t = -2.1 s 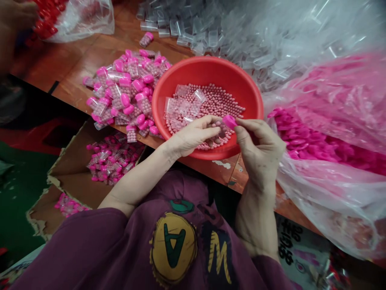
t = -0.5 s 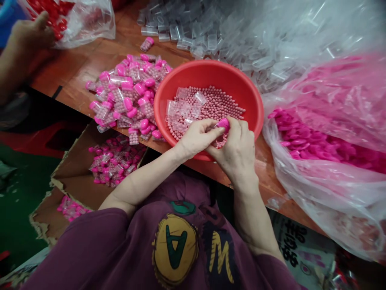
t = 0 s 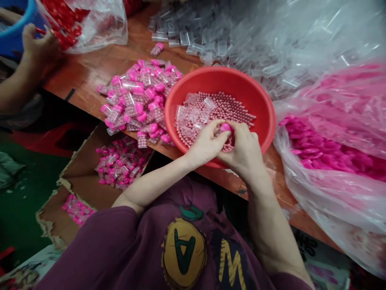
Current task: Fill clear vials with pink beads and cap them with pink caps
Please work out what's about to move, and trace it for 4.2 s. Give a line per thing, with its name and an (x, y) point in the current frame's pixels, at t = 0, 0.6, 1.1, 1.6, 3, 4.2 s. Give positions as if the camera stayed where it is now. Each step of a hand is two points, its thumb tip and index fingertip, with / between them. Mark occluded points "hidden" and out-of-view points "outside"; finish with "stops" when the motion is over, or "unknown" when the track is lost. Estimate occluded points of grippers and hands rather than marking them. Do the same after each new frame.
clear plastic vial: hidden (200, 123) (220, 119) hidden (233, 135) (227, 133)
left hand: (232, 128)/(232, 123) (137, 104)/(133, 92) (222, 131)/(223, 121) (211, 138)/(211, 142) (233, 135)/(240, 129) (233, 132)/(239, 128)
right hand: (211, 144)/(224, 120) (201, 133)/(199, 126) (220, 123)/(213, 125) (306, 138)/(295, 138) (254, 137)/(245, 126) (240, 130)/(235, 124)

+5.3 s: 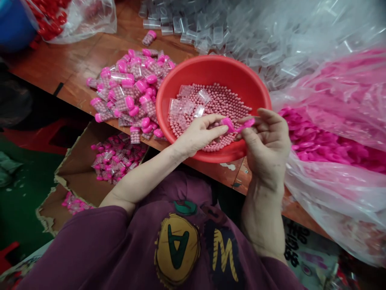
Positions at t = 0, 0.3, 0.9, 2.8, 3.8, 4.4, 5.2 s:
pink cap: hidden hidden hidden hidden (333, 146) (230, 118) (227, 116)
left hand: (231, 126)/(231, 123) (228, 126)/(231, 123) (225, 123)/(222, 114) (222, 127)/(226, 133) (224, 120)/(233, 116) (221, 125)/(223, 123) (224, 122)/(226, 122)
right hand: (240, 129)/(250, 110) (214, 140)/(225, 115) (210, 134)/(224, 111) (308, 142)/(305, 137) (312, 134)/(313, 135) (232, 122)/(232, 114) (231, 118)/(229, 114)

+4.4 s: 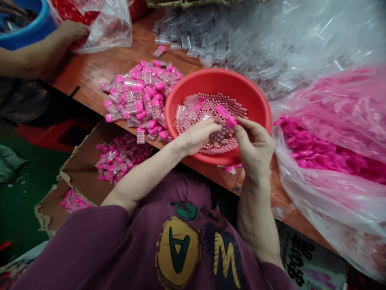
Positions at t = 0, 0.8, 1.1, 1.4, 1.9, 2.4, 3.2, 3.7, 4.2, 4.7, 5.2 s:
clear plastic vial: hidden hidden hidden hidden hidden hidden hidden hidden (221, 115) (230, 121) (241, 128)
left hand: (222, 128)/(225, 126) (226, 125)/(228, 125) (229, 125)/(229, 124) (233, 124)/(228, 123) (240, 136)/(232, 135) (236, 125)/(227, 129) (228, 127)/(226, 125) (194, 102)/(193, 91) (220, 120)/(226, 107) (216, 128)/(219, 130) (232, 138)/(236, 136)
right hand: (233, 125)/(233, 118) (232, 121)/(231, 118) (231, 123)/(227, 121) (229, 126)/(224, 122) (242, 106)/(223, 108) (211, 138)/(228, 115) (211, 140)/(227, 113) (206, 121)/(201, 119) (218, 128)/(214, 105) (290, 149)/(287, 142) (280, 149)/(275, 142)

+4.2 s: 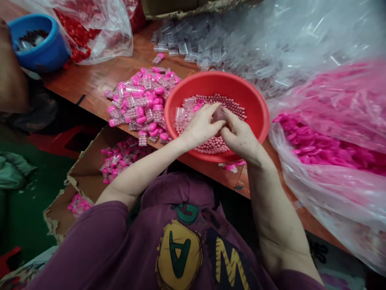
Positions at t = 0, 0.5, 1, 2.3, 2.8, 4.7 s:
clear plastic vial: (219, 115) (228, 120) (239, 127) (214, 130) (215, 133) (217, 126)
left hand: (219, 120)/(224, 108) (216, 129)/(219, 131) (230, 137)/(235, 134) (216, 113)/(226, 120) (222, 121)/(226, 128) (218, 126)/(224, 118)
right hand: (216, 128)/(212, 106) (290, 145)/(286, 139) (280, 146)/(275, 140) (223, 131)/(219, 124) (217, 134)/(223, 132) unknown

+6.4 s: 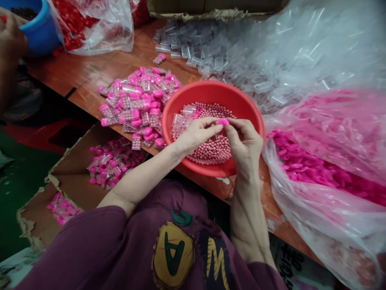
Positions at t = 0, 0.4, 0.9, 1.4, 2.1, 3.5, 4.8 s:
clear plastic vial: hidden hidden hidden hidden (217, 125) hidden (210, 131)
left hand: (227, 124)/(227, 125) (225, 123)/(225, 124) (224, 121)/(222, 120) (203, 122)/(204, 110) (213, 132)/(218, 123) unknown
right hand: (225, 125)/(225, 119) (208, 134)/(220, 116) (208, 136)/(227, 113) (223, 127)/(220, 122) (213, 131)/(219, 118) (268, 123)/(258, 113) (215, 135)/(212, 125)

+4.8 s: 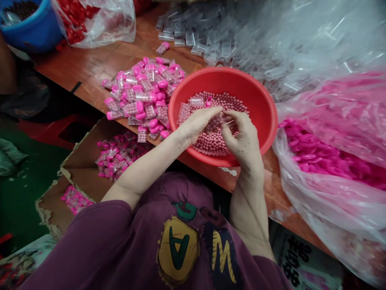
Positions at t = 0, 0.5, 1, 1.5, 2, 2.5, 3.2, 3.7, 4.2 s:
clear plastic vial: (217, 121) (217, 124) (217, 125) (216, 126) (219, 123) (204, 108) (226, 121) (227, 124) (223, 124)
pink cap: (209, 102) (209, 102) (209, 102) (209, 102) (209, 102) (217, 104) (233, 108) (233, 115) (231, 118)
left hand: (223, 107)/(221, 118) (226, 111)/(222, 117) (220, 119)/(220, 125) (219, 120)/(219, 125) (224, 107)/(224, 122) (201, 99)/(207, 98) (229, 113)/(232, 113) (229, 121)/(232, 117) (229, 122)/(235, 118)
right hand: (223, 125)/(220, 115) (236, 119)/(234, 114) (222, 124)/(218, 123) (230, 123)/(223, 120) (216, 129)/(223, 130) (208, 94)/(218, 102) (236, 116)/(235, 112) (237, 122)/(235, 116) (235, 127)/(227, 113)

